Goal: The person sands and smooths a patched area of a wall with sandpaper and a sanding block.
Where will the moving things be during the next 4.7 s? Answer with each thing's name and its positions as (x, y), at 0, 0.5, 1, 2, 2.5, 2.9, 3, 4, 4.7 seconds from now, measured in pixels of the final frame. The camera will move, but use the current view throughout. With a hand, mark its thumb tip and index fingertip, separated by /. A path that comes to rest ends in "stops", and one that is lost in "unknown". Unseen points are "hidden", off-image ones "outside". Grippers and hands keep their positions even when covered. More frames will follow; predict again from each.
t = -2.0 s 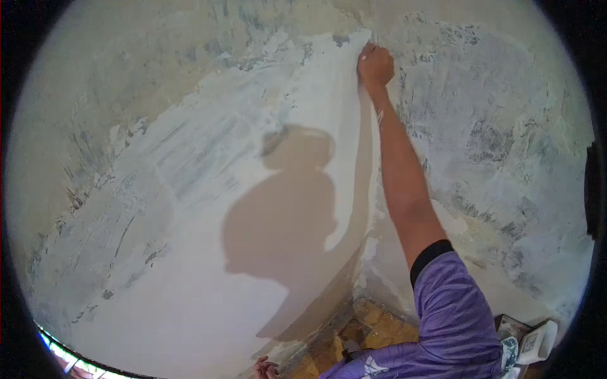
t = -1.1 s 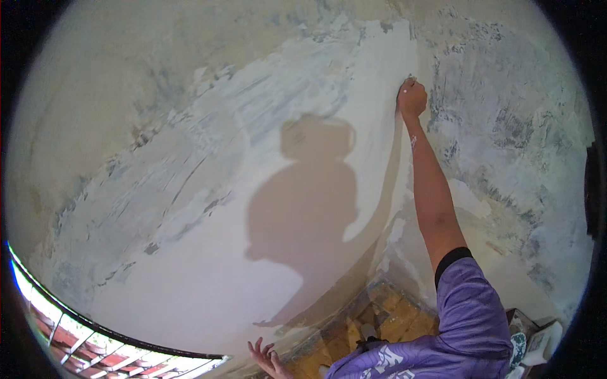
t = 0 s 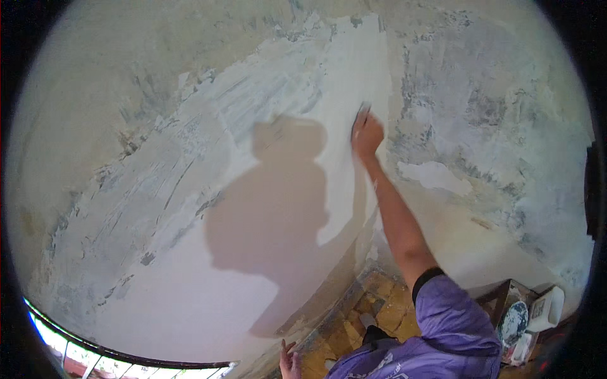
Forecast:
folded piece of sandpaper: (363, 111) (338, 144) (323, 253) (368, 47) (354, 62) (341, 134) (345, 125) (328, 30) (353, 36)
left hand: (301, 350)/(288, 338) (331, 319)/(327, 309) (347, 331)/(339, 325) (354, 354)/(346, 351) (355, 341)/(349, 339) (358, 336)/(355, 335) (359, 330)/(356, 329) (381, 320)/(370, 314) (367, 334)/(359, 328)
right hand: (361, 115)/(361, 124) (341, 160)/(342, 164) (331, 260)/(332, 259) (363, 54)/(362, 60) (350, 76)/(354, 81) (339, 137)/(346, 138) (344, 128)/(350, 130) (324, 51)/(329, 56) (347, 48)/(351, 56)

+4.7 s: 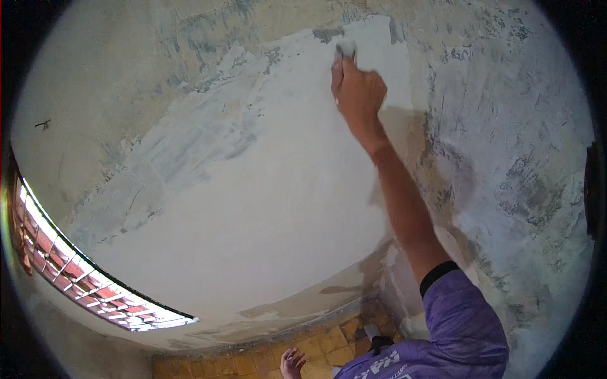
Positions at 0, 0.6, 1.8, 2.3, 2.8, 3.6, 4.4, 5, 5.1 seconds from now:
folded piece of sandpaper: (345, 49) (375, 15) (393, 94) (384, 22) (341, 52) (298, 98) (353, 257) (332, 327) (331, 326)
left hand: (289, 357)/(292, 349) (286, 358)/(290, 349) (296, 351)/(296, 343) (302, 356)/(303, 348) (298, 353)/(295, 344) (303, 359)/(299, 351) (318, 351)/(315, 344) (326, 327)/(333, 324) (325, 327)/(332, 324)
right hand: (333, 67)/(342, 77) (361, 24)/(368, 31) (387, 99)/(390, 105) (378, 33)/(384, 38) (330, 73)/(339, 77) (294, 105)/(306, 112) (351, 267)/(357, 270) (336, 330)/(337, 334) (336, 330)/(336, 333)

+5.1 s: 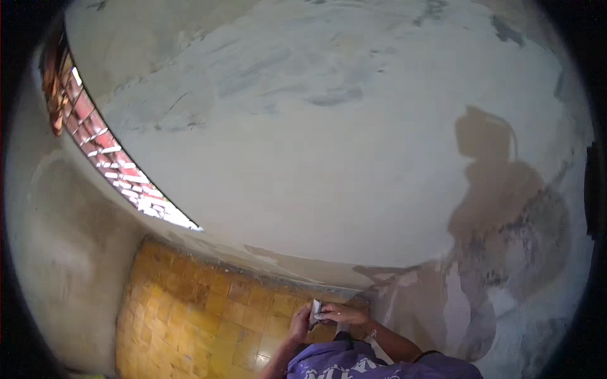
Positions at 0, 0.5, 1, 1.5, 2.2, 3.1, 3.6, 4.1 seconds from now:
folded piece of sandpaper: (316, 310) (304, 279) (303, 281) (363, 286) (420, 235) (325, 284) (311, 294) (322, 287)
left hand: (310, 308)/(318, 308) (294, 280)/(298, 270) (291, 275)/(295, 266) (291, 290)/(301, 270) (303, 293)/(312, 289) (302, 293)/(309, 287) (307, 298)/(314, 295) (316, 284)/(322, 279)
right hand: (317, 317)/(315, 318) (308, 286)/(305, 281) (312, 284)/(313, 281) (361, 291)/(373, 287) (420, 248)/(420, 236) (333, 286)/(337, 280) (307, 303)/(317, 291) (317, 305)/(324, 290)

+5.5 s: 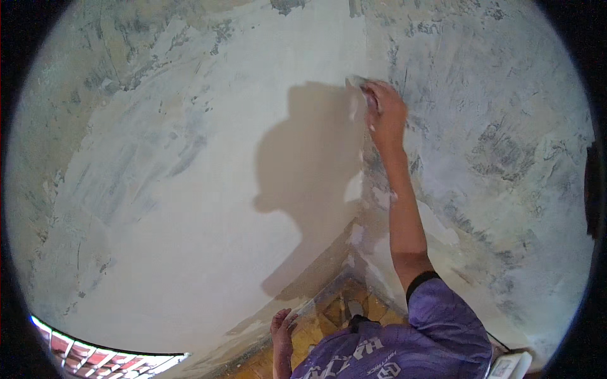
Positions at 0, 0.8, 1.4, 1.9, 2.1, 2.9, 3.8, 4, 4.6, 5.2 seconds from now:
folded piece of sandpaper: (358, 87) (337, 168) (317, 189) (329, 108) (308, 204) (331, 229) (327, 233) (337, 173) (313, 318) (366, 204)
left hand: (289, 320)/(285, 311) (286, 327)/(282, 321) (286, 325)/(285, 319) (284, 327)/(282, 320) (285, 331)/(284, 325) (302, 303)/(297, 295) (311, 268)/(296, 256) (295, 300)/(284, 289) (277, 337)/(277, 331) (267, 345)/(271, 339)
right hand: (373, 101)/(370, 88) (342, 183)/(340, 175) (322, 210)/(321, 203) (329, 140)/(327, 106) (312, 224)/(303, 203) (334, 230)/(334, 218) (331, 246)/(324, 235) (336, 190)/(341, 184) (313, 319)/(313, 312) (359, 212)/(363, 203)

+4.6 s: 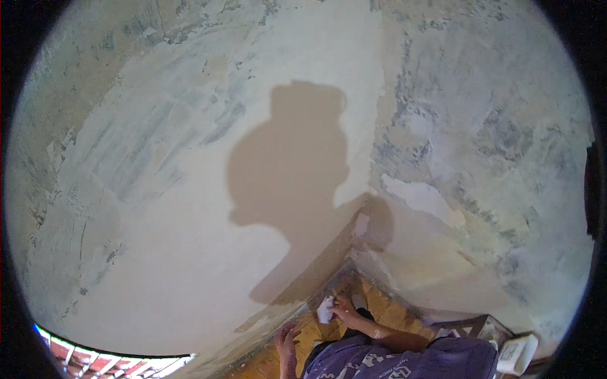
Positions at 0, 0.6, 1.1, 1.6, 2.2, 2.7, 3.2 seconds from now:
folded piece of sandpaper: (326, 309) (376, 191) (330, 279) (354, 165) (348, 208) (298, 228) (331, 299)
left hand: (291, 331)/(290, 325) (280, 339)/(283, 333) (297, 327)/(295, 320) (314, 318)/(312, 312) (308, 333)/(305, 330) (304, 339)/(301, 335) (301, 347)/(292, 341)
right hand: (326, 310)/(325, 303) (370, 199)/(373, 191) (335, 277)/(332, 272) (355, 179)/(350, 170) (349, 212)/(347, 212) (308, 246)/(296, 233) (334, 299)/(331, 294)

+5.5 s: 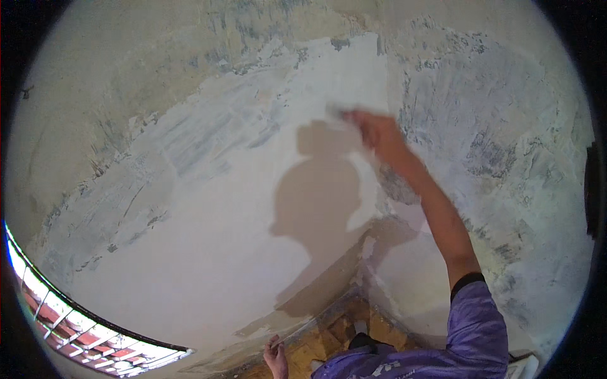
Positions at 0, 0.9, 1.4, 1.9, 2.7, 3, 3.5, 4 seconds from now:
folded piece of sandpaper: (338, 113) (387, 33) (368, 74) (359, 117) (324, 127) (343, 38) (341, 126) (337, 126)
left hand: (283, 345)/(277, 337) (280, 330)/(276, 321) (300, 313)/(298, 307) (298, 308)/(302, 301) (286, 327)/(289, 321) (278, 331)/(282, 324) (269, 335)/(273, 327) (278, 331)/(280, 323)
right hand: (360, 127)/(349, 114) (394, 48)/(392, 33) (375, 95)/(372, 80) (371, 131)/(369, 129) (337, 129)/(329, 118) (344, 56)/(342, 45) (337, 128)/(339, 118) (339, 121)/(339, 116)

